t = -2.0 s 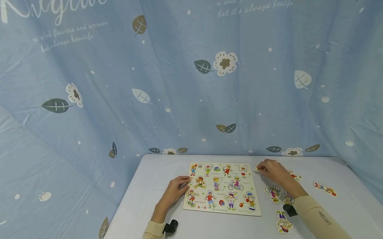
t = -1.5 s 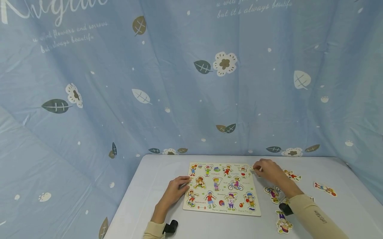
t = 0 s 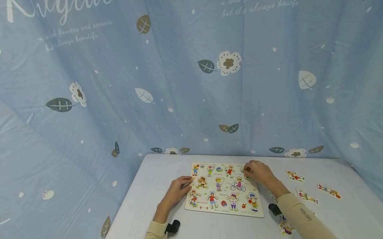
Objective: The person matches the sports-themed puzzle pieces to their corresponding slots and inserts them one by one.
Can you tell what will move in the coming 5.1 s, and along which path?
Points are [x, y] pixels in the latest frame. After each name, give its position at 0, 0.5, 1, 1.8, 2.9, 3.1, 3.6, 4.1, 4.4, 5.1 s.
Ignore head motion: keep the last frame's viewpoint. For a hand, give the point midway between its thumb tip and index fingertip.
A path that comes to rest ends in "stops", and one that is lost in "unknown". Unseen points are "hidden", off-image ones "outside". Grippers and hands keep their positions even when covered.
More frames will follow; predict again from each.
right hand: [244, 174] [244, 174] [244, 174] [245, 174] [282, 178] [289, 178] [294, 179] stops

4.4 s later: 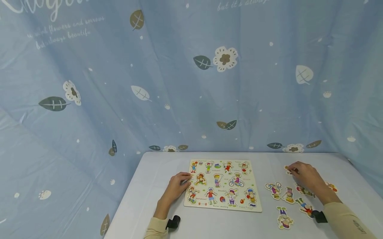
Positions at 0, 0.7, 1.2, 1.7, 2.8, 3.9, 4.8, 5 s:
soccer player puzzle piece: [291, 171] [291, 171] [290, 171] [291, 171] [277, 170] [241, 168] [228, 168] [228, 168]
right hand: [292, 173] [292, 174] [292, 174] [291, 174] [277, 169] [239, 166] [226, 167] [226, 167]

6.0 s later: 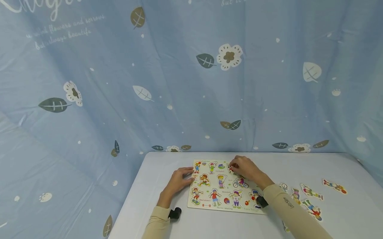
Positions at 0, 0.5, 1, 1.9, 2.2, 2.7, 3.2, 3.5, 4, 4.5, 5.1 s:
cyclist puzzle piece: [283, 189] [283, 189] [283, 189] [283, 189] [283, 189] [283, 189] [282, 193] [282, 192] [278, 190] [274, 188] [270, 187]
right hand: [230, 169] [232, 171] [238, 173] [265, 180] [273, 187] [278, 193] [280, 194] [280, 194] [278, 193] [274, 190] [269, 188]

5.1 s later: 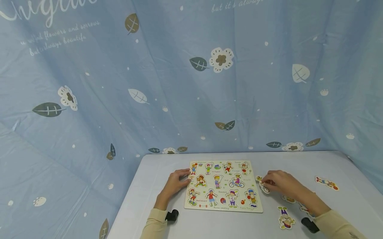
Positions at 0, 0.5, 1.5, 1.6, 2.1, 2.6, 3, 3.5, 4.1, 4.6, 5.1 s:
cyclist puzzle piece: [263, 185] [254, 182] [237, 181] stops
right hand: [263, 187] [253, 184] [236, 184] [236, 184] [235, 184] [235, 184] [235, 184] [241, 186] [262, 190] [281, 197] [288, 200]

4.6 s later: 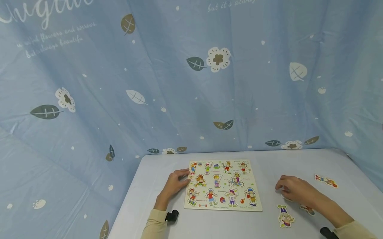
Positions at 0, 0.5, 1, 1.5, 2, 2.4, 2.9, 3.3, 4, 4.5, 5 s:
golfer puzzle piece: [288, 193] [288, 193] [289, 194] [289, 194] [282, 192] [276, 187] [266, 184] [254, 180] [234, 180] [222, 180] [217, 181]
right hand: [280, 195] [288, 199] [290, 199] [290, 199] [284, 196] [277, 192] [265, 187] [252, 182] [232, 180] [220, 181] [215, 183]

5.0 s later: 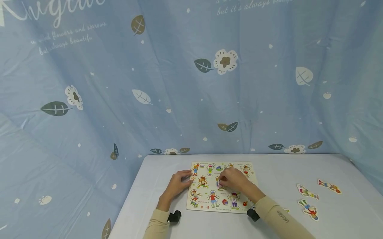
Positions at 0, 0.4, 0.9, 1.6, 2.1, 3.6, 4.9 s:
right hand: [218, 184] [216, 184] [217, 184] [218, 185] [225, 187] [281, 218] [288, 225]

